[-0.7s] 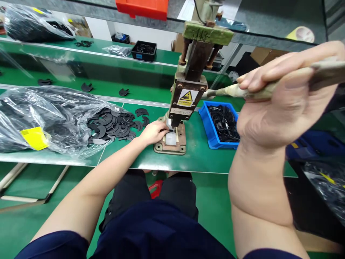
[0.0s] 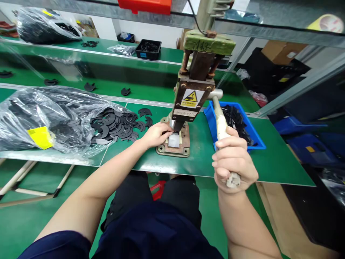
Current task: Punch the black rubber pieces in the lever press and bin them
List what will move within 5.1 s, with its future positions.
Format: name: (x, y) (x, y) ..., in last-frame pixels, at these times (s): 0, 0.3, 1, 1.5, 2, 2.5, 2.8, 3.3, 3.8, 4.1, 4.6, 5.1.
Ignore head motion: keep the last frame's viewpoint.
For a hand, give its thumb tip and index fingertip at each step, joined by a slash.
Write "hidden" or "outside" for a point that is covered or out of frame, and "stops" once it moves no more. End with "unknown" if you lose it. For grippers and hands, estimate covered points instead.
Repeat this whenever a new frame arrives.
black rubber crescent: (149, 122) (150, 124) (154, 116) (166, 123) (171, 125) (175, 127) (175, 128) (173, 133) stops
black rubber crescent: hidden hidden hidden hidden hidden hidden hidden hidden (151, 127) (155, 130) (158, 127) (160, 129)
left hand: (172, 133)/(174, 133) (153, 121)/(152, 119) (155, 121)/(151, 121) (168, 127)/(160, 128) (177, 130)/(167, 130) (179, 132)/(174, 131) (178, 131)/(175, 132) (173, 128)/(169, 132) (155, 131)/(150, 124) (155, 134)/(155, 130) (157, 131)/(158, 129) (156, 133)/(155, 132)

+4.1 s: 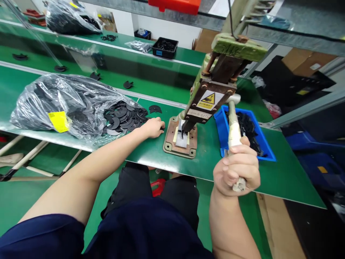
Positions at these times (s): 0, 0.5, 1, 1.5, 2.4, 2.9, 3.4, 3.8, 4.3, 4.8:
tape-wrapped press lever: (234, 133) (234, 131) (234, 133) (234, 132) (234, 133) (235, 135) (301, 105) (316, 94) stops
thin black strip: hidden hidden hidden hidden hidden hidden hidden (181, 147) (184, 161) (179, 159)
black rubber crescent: (183, 132) (183, 132) (183, 132) (183, 132) (183, 132) (183, 132) (182, 131) (178, 146) (180, 161) (175, 162)
black rubber crescent: (163, 128) (166, 125) (168, 127) (171, 124) (177, 129) (176, 129) (176, 131) (167, 145) (169, 159) (171, 160)
left hand: (163, 132)/(164, 128) (166, 129)/(166, 127) (164, 131)/(163, 130) (174, 128)/(168, 127) (181, 129)/(173, 130) (181, 131)/(175, 131) (180, 130)/(176, 132) (174, 143)/(165, 146) (181, 156)/(172, 159) (175, 150)/(168, 151)
right hand: (230, 171)/(226, 173) (230, 169)/(229, 172) (231, 169)/(228, 172) (231, 169)/(226, 171) (233, 172)/(227, 173) (233, 173)/(227, 173) (331, 122)/outside (180, 154)/(183, 145) (175, 158)/(177, 158) (178, 162)/(177, 158)

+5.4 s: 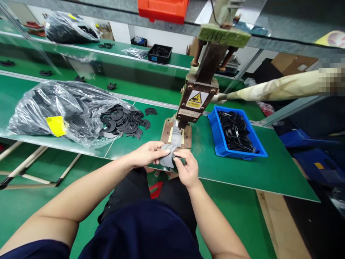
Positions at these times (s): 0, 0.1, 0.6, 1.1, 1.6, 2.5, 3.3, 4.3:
tape-wrapped press lever: (286, 86) (286, 86) (286, 86) (286, 86) (286, 86) (286, 86) (286, 86) (306, 86)
black rubber crescent: (169, 158) (163, 142) (159, 118) (155, 91) stops
black rubber crescent: (165, 155) (161, 140) (158, 116) (155, 91) stops
thin black strip: hidden hidden hidden hidden (230, 134) (187, 157) (175, 166) (177, 132)
left hand: (171, 148)/(165, 152) (166, 136)/(159, 142) unknown
right hand: (177, 159)/(176, 153) (184, 158)/(184, 151) (215, 167)/(214, 163) (239, 147)/(240, 144) (229, 135)/(235, 133) (193, 162)/(195, 161) (180, 168)/(177, 164) (245, 126)/(245, 113)

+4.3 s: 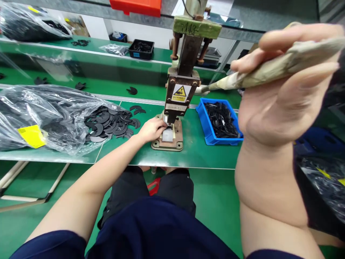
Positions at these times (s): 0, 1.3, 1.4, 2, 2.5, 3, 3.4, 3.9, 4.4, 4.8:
tape-wrapped press lever: (270, 72) (208, 118) stops
black rubber crescent: (135, 108) (138, 106) (138, 107) (140, 108) (141, 99) (155, 117) (164, 124) (166, 126) stops
left hand: (165, 128)/(166, 128) (136, 108)/(136, 106) (137, 108)/(136, 106) (141, 108)/(137, 106) (140, 103)/(142, 99) (156, 121)/(152, 123) (168, 125)/(161, 127) (170, 127)/(164, 128) (144, 113)/(143, 109) (143, 109)/(142, 109)
right hand: (224, 113)/(224, 102) (204, 152)/(201, 154) stops

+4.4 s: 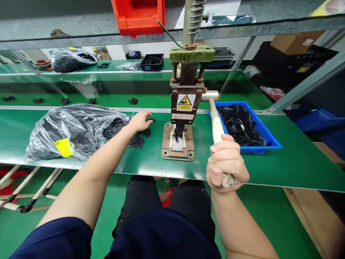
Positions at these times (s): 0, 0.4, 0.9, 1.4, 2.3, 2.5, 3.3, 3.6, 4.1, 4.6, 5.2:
tape-wrapped press lever: (217, 129) (218, 129) (216, 129) (215, 129) (215, 130) (214, 129) (211, 130) (253, 70) (255, 78) stops
thin black strip: hidden hidden hidden hidden hidden hidden hidden hidden (167, 167) (173, 174) (167, 174)
black rubber crescent: (177, 137) (177, 137) (177, 137) (177, 137) (177, 137) (177, 137) (176, 137) (171, 136) (164, 167) (170, 173) (164, 175)
black rubber crescent: (151, 119) (153, 118) (163, 132) (169, 133) (170, 133) (169, 134) (170, 135) (164, 139) (153, 167) (159, 173) (160, 175)
left hand: (153, 123)/(153, 119) (153, 118)/(152, 118) (161, 134)/(161, 133) (173, 134)/(168, 134) (174, 134)/(167, 134) (175, 134)/(167, 134) (174, 134)/(171, 135) (170, 134)/(164, 137) (157, 163)/(152, 165) (165, 167)/(161, 169) (164, 170)/(155, 178)
right hand: (212, 166)/(213, 170) (212, 166)/(213, 170) (212, 164)/(214, 169) (210, 165)/(213, 168) (213, 167)/(213, 169) (213, 166)/(213, 170) (215, 165)/(214, 164) (245, 118)/(301, 68) (161, 168)/(163, 167) (167, 172)/(168, 171) (169, 179)/(166, 175)

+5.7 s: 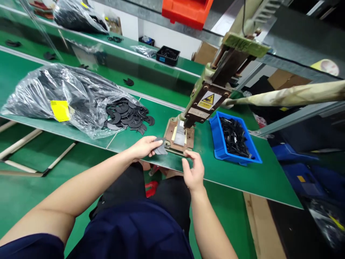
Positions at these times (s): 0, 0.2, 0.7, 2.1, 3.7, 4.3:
tape-wrapped press lever: (291, 96) (291, 96) (291, 96) (291, 96) (291, 96) (258, 120)
black rubber crescent: (161, 148) (162, 128) (158, 92) stops
black rubber crescent: (159, 147) (160, 126) (158, 92) stops
left hand: (165, 142)/(159, 147) (164, 122)/(158, 125) (171, 113)/(168, 118) (168, 122)/(165, 128) (177, 133)/(177, 134) (180, 131)/(181, 132)
right hand: (185, 161)/(185, 154) (197, 160)/(197, 154) (206, 166)/(205, 162) (226, 138)/(231, 137) (204, 139)/(207, 134) (309, 136)/(271, 139)

